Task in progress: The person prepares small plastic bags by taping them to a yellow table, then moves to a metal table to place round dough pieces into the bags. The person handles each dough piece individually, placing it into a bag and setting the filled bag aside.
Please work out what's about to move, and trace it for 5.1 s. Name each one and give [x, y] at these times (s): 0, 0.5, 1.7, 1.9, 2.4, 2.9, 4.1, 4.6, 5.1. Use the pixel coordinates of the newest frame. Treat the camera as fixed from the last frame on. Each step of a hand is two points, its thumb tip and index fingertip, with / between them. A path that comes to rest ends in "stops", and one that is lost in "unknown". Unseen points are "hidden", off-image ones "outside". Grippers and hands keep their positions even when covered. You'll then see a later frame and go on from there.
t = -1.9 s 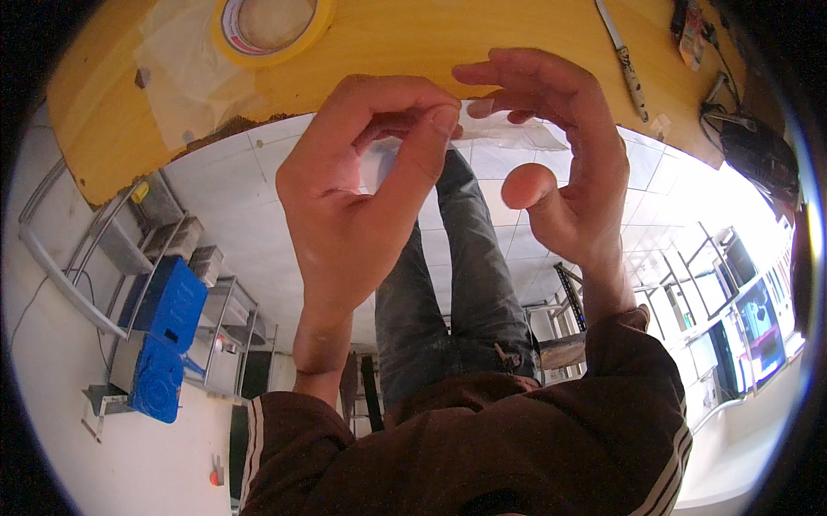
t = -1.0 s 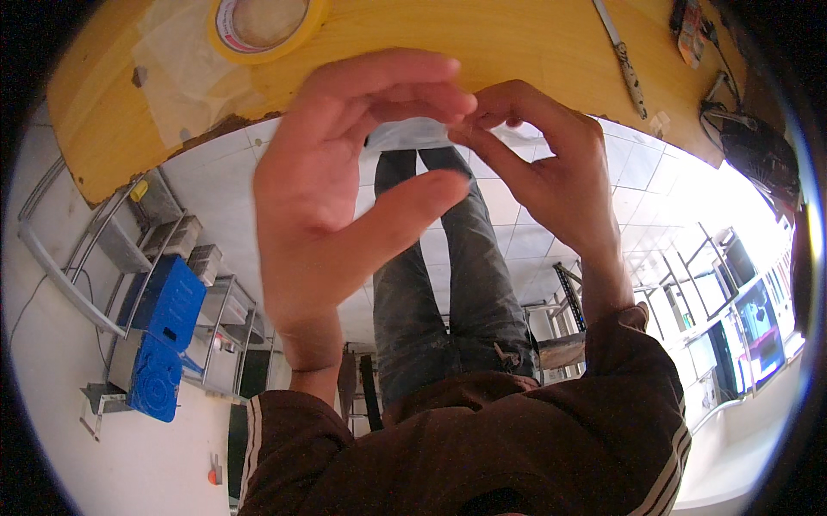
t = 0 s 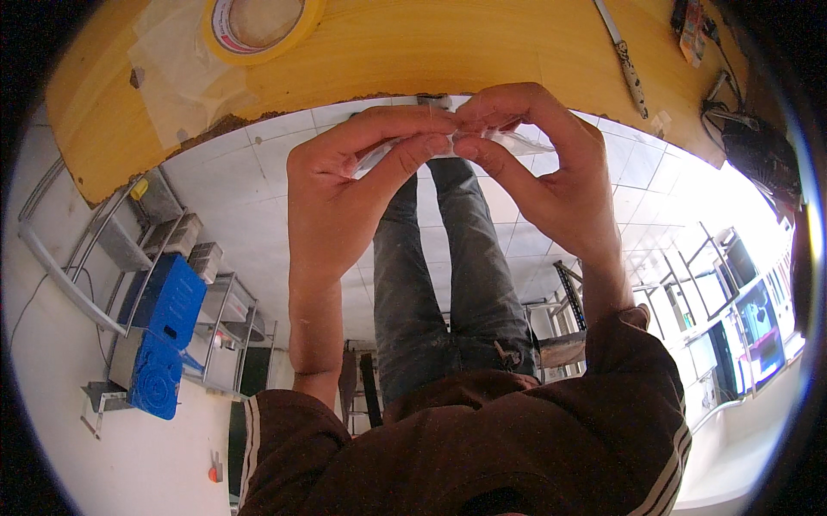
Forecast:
yellow tape roll: [264, 17] [264, 17] [264, 17] [264, 17] [264, 17] [264, 17] [412, 78] [390, 81] [387, 84]
small clear plastic bag: [455, 144] [452, 148] [442, 155] [443, 156] [444, 99] hidden hidden hidden hidden
left hand: [431, 147]/[440, 122] [432, 145]/[441, 123] [393, 124]/[417, 111] [411, 136]/[429, 119] [416, 118]/[415, 92] [326, 48]/[284, 15] [387, 160]/[334, 116] [382, 137]/[377, 100] [389, 140]/[353, 100]
right hand: [465, 152]/[469, 115] [468, 145]/[460, 126] [459, 195]/[448, 154] [460, 212]/[458, 165] [482, 94]/[475, 71] unknown

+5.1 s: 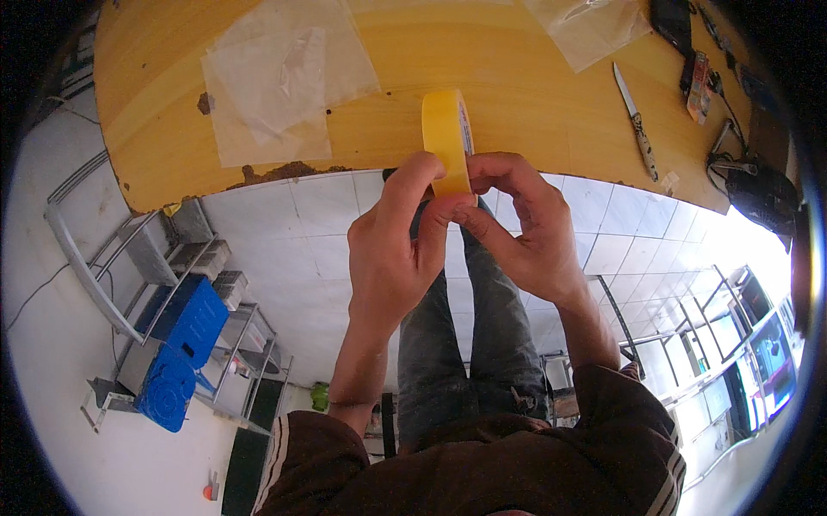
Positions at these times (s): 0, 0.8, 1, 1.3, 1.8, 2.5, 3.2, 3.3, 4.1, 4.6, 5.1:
yellow tape roll: [447, 144] [586, 460] [730, 479] [676, 500] outside outside outside outside [755, 366] hidden hidden
left hand: [454, 195]/[432, 159] outside unknown
right hand: [457, 212]/[459, 169] outside unknown

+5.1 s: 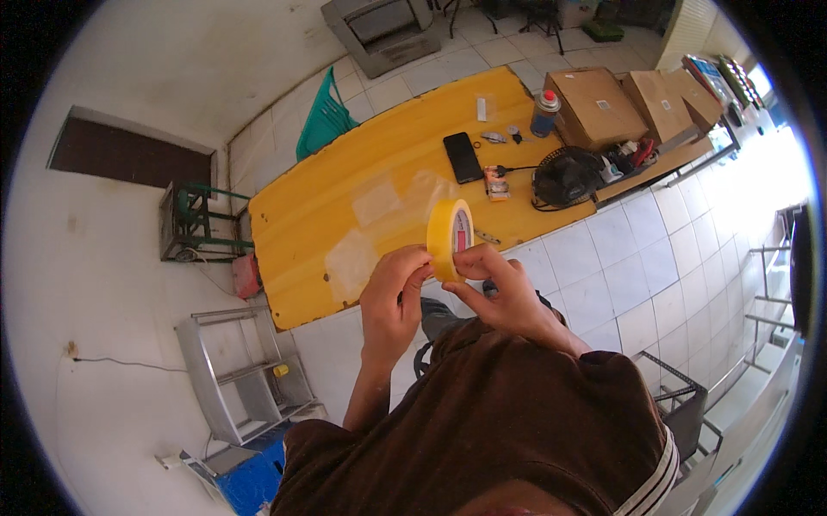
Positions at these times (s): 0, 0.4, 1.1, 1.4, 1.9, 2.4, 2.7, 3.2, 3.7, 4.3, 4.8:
yellow tape roll: [450, 240] [477, 246] [462, 291] [457, 263] [431, 264] [433, 263] [444, 263] [437, 267] [446, 264] [456, 259] [474, 250]
left hand: [421, 267]/[424, 254] [444, 266]/[452, 259] [456, 297]/[455, 285] [462, 292]/[459, 268] [462, 296]/[445, 270] [470, 294]/[457, 270] [474, 295]/[466, 270] [470, 297]/[460, 272] [474, 298]/[475, 274] [457, 283]/[458, 262] [453, 269]/[447, 248]
right hand: [449, 290]/[459, 263] [471, 294]/[482, 267] [493, 281]/[484, 259] [477, 283]/[486, 250] [479, 284]/[481, 264] [486, 278]/[490, 265] [492, 272]/[496, 259] [489, 280]/[488, 251] [502, 276]/[487, 236] [470, 293]/[465, 235] [477, 291]/[478, 235]

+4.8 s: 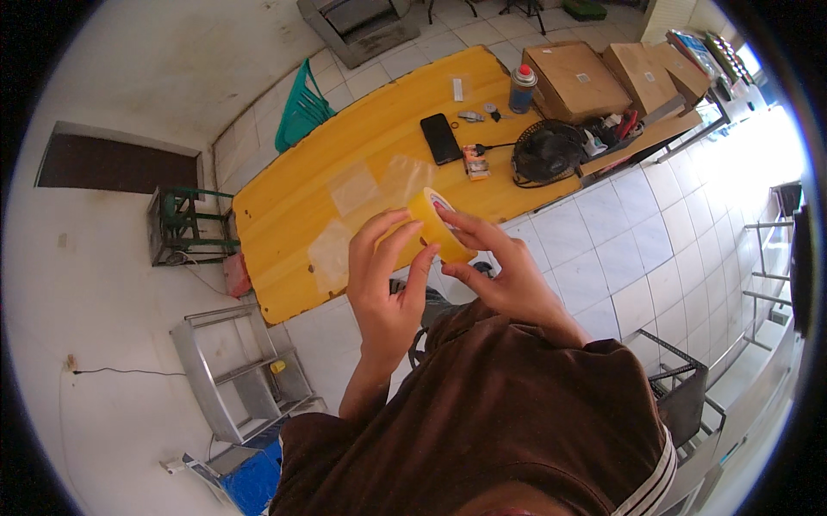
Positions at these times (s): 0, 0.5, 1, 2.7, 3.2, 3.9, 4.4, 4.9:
yellow tape roll: [442, 226] [456, 220] [455, 232] [447, 221] [444, 222] [446, 223] [442, 235] [447, 243]
left hand: [421, 246]/[411, 225] [433, 242]/[434, 233] [417, 229]/[416, 218] [413, 237]/[401, 208] [416, 232]/[413, 220] [420, 234]/[420, 221] [398, 214]/[397, 207] [398, 205]/[398, 203]
right hand: [449, 269]/[446, 210] [455, 274]/[446, 224] [454, 279]/[445, 229] [443, 271]/[440, 217] [441, 269]/[437, 213] [442, 268]/[439, 214] [438, 270]/[437, 217] [441, 271]/[441, 221]

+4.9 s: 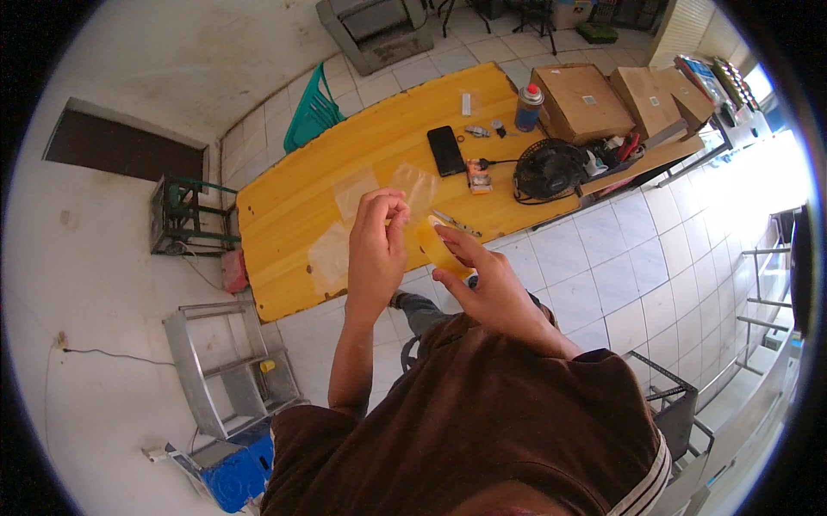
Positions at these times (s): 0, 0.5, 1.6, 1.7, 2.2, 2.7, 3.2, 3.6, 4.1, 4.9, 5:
yellow tape roll: [446, 249] [440, 264] [452, 288] [453, 289] [457, 296] [461, 302] [444, 282] [433, 298] [450, 306] [436, 286] [437, 287]
small clear plastic bag: [413, 187] [413, 187] [410, 185] [411, 188] [418, 206] [424, 241] stops
left hand: [401, 210]/[401, 208] [413, 236]/[417, 227] [427, 212]/[420, 200] [432, 208]/[423, 195] [412, 240]/[413, 236] [410, 275]/[412, 267] [439, 281]/[444, 272] [427, 287]/[439, 282] [440, 307]/[451, 296] [446, 294]/[425, 277] [436, 287]/[418, 279]
right hand: [438, 276]/[442, 228] [440, 287]/[442, 242] [435, 304]/[456, 268] [435, 305]/[459, 271] [440, 304]/[468, 278] [440, 298]/[469, 297] [423, 305]/[447, 295] [457, 285]/[453, 271] [456, 296]/[450, 292] [440, 283]/[436, 278] [442, 281]/[438, 277]

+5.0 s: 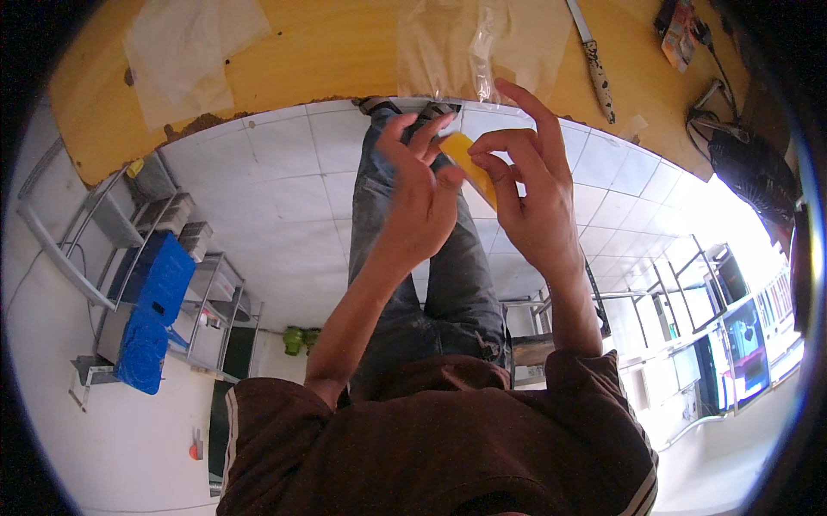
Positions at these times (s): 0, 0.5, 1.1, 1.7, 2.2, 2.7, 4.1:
yellow tape roll: [470, 169] [481, 174] [524, 157] [489, 165] [475, 164] [477, 149] [473, 144]
left hand: [469, 170]/[413, 107] [444, 98]/[443, 41] [463, 95]/[475, 38] [507, 253]/[459, 149] [500, 178]/[482, 122] [501, 142]/[475, 111] [490, 135]/[461, 109]
right hand: [486, 157]/[482, 144] [487, 176]/[490, 173] [532, 168]/[533, 163] [510, 183]/[508, 170] [509, 164]/[496, 144] [501, 125]/[486, 106] [497, 108]/[483, 95]

